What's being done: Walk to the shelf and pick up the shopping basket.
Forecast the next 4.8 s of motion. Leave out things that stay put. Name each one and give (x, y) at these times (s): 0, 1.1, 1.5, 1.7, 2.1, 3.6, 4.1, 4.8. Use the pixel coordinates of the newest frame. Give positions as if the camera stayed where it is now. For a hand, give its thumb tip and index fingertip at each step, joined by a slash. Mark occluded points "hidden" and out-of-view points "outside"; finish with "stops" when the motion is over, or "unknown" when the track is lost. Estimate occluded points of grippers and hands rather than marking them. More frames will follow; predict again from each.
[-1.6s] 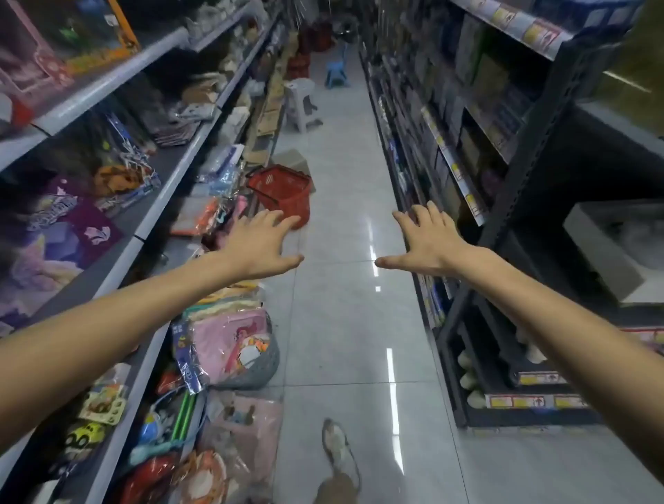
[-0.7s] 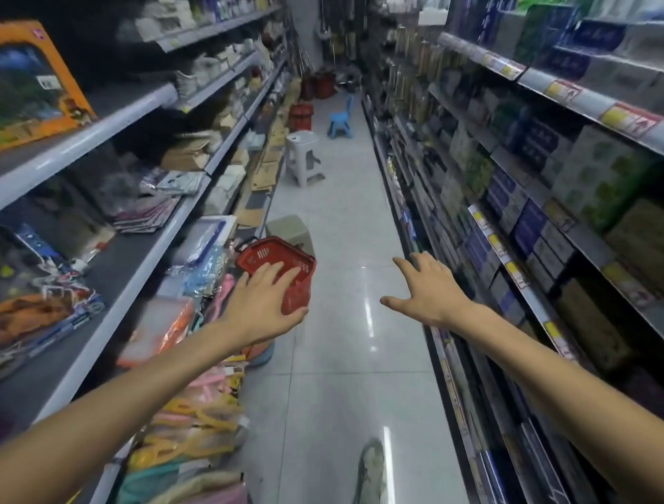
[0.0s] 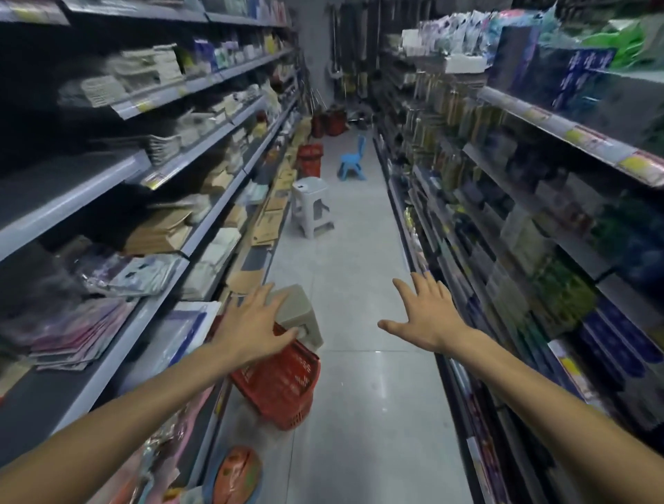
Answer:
left hand: (300, 327)/(288, 286) (331, 155)/(325, 141) (331, 138)/(325, 127) (331, 128)/(324, 123) (322, 124)/(319, 116) (332, 98)/(328, 97) (328, 99)/(323, 97) (309, 101)/(303, 102)
right hand: (380, 318)/(398, 276) (362, 152)/(374, 136) (357, 135)/(366, 122) (350, 130)/(358, 119) (345, 123)/(352, 114) (349, 100)/(352, 96) (343, 93)/(343, 95) (317, 95)/(314, 94)

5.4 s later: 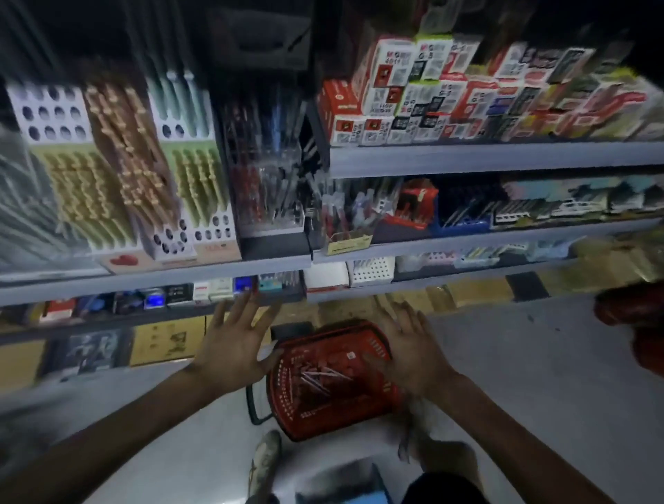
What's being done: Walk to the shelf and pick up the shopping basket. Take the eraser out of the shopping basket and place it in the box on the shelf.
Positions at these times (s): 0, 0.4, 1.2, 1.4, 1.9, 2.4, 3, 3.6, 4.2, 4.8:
red shopping basket: (334, 379) (334, 379) (334, 379) (334, 379) (328, 371) (286, 384) (234, 435) (216, 469) (210, 476) (221, 459)
left hand: (283, 344)/(272, 312) (302, 390)/(291, 354) (313, 391)/(304, 368) (317, 405)/(305, 378) (300, 413)/(288, 403) (266, 432)/(250, 428) (228, 502)/(212, 499) outside outside outside
right hand: (363, 351)/(375, 306) (359, 366)/(357, 336) (368, 384)/(366, 365) (365, 388)/(364, 367) (373, 379)/(377, 363) (333, 372)/(333, 357) (280, 401)/(267, 380) (260, 426)/(239, 411) (242, 448)/(226, 439) (229, 440)/(220, 437)

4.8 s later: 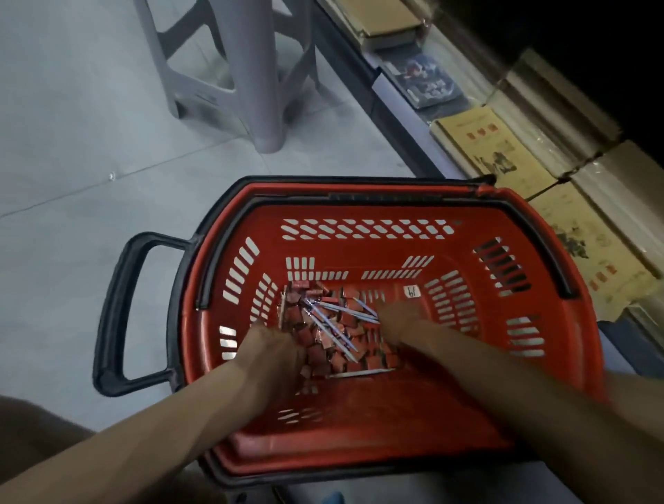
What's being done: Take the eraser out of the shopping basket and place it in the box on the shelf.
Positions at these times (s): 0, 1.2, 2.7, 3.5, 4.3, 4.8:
bunch of pale blue pens: (334, 320) (345, 294) (419, 324) stops
white pen: (361, 373) (361, 373) (338, 358) (425, 354) hidden hidden
cream yellow pen: (283, 309) (283, 309) (283, 309) (283, 309) (276, 345) (341, 321)
left hand: (299, 361)/(289, 356) (308, 376)/(302, 355) (321, 327)/(325, 273) (288, 249)/(277, 177) (279, 243)/(270, 177) (287, 244)/(273, 176)
right hand: (386, 325)/(378, 307) (368, 305)/(361, 291) (349, 362)/(348, 351) (420, 321)/(420, 323) (282, 309)/(282, 318) (331, 293)/(339, 312)

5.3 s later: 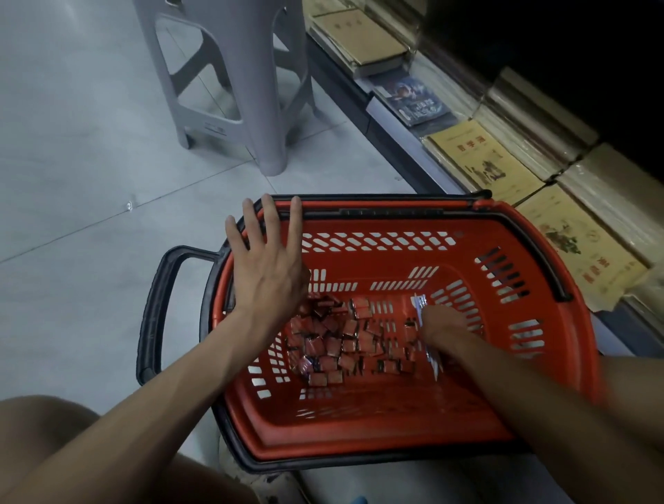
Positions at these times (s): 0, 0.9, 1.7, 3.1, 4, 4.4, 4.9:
red shopping basket: (399, 327) (387, 324) (389, 320) (380, 323) stops
cream yellow pen: (432, 353) (428, 336) stops
pile of red erasers: (337, 341) (339, 332) (338, 336) (325, 331) (318, 344) (322, 337) (325, 331)
left hand: (299, 259)/(290, 199) (388, 356)/(415, 338) (367, 365)/(376, 349) (367, 349)/(375, 336) (341, 344)/(340, 327) (371, 353)/(380, 338) (400, 346)/(388, 344)
right hand: (433, 328)/(431, 326) (514, 334)/(511, 328) (509, 326)/(517, 333) (501, 329)/(501, 328) stops

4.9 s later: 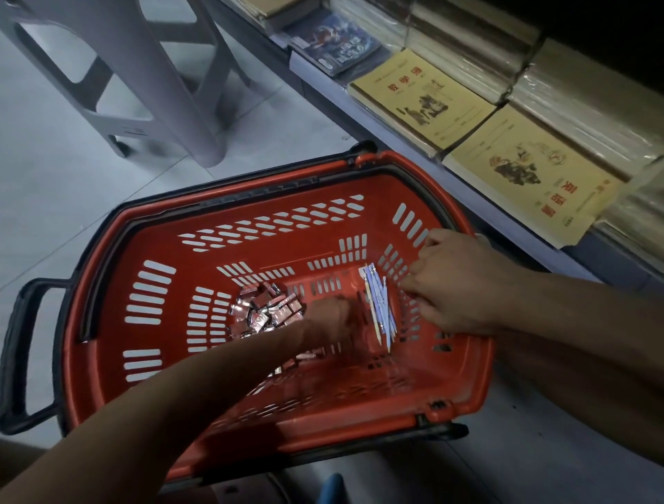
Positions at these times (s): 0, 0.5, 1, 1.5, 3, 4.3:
red shopping basket: (278, 317) (275, 318) (282, 317) (282, 318) (417, 331) (416, 326)
bunch of pale blue pens: (378, 300) (378, 300) (375, 301) (478, 323) stops
white pen: hidden hidden hidden (287, 378) (287, 378) (450, 301)
left hand: (355, 322)/(344, 322) (387, 292)/(375, 306) (369, 303)/(361, 315) (245, 345)/(249, 303) (305, 320)/(297, 263) (455, 321)/(442, 329)
right hand: (415, 297)/(426, 296) (411, 299)/(418, 295) (416, 297)/(422, 296) (389, 314)/(379, 284) (541, 406)/(547, 328) (558, 350)/(550, 345)

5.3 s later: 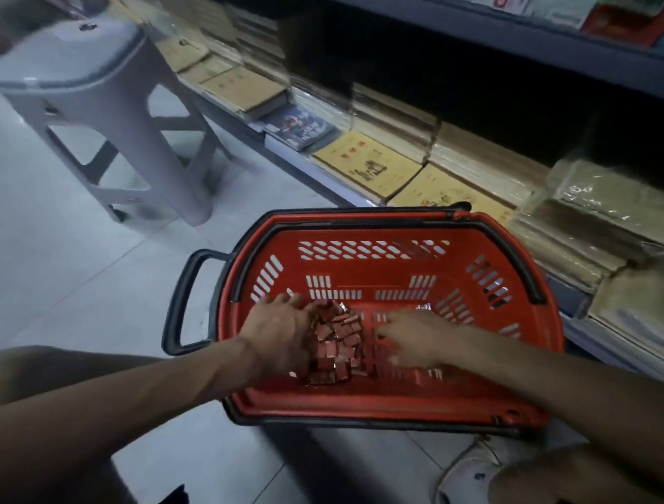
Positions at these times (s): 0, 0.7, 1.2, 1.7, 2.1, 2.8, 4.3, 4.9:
red shopping basket: (386, 318) (376, 313) (381, 314) (386, 313) (389, 314) (410, 314) stops
pile of red erasers: (335, 343) (331, 348) (331, 349) (334, 348) (337, 352) (357, 358) (357, 358) hidden
handful of red erasers: hidden hidden hidden hidden hidden (366, 266) (543, 235) outside
red eraser with black end: hidden hidden hidden hidden hidden hidden (624, 187) outside
left hand: (319, 340)/(319, 302) (294, 325)/(283, 331) (293, 322)/(283, 330) (299, 323)/(289, 326) (300, 319)/(291, 326) (332, 268)/(354, 289) (522, 196)/(567, 197) outside
right hand: (388, 357)/(379, 331) (334, 360)/(318, 308) (341, 356)/(318, 310) (351, 354)/(325, 323) (356, 345)/(329, 323) (356, 287)/(350, 260) (603, 204)/(587, 165) outside

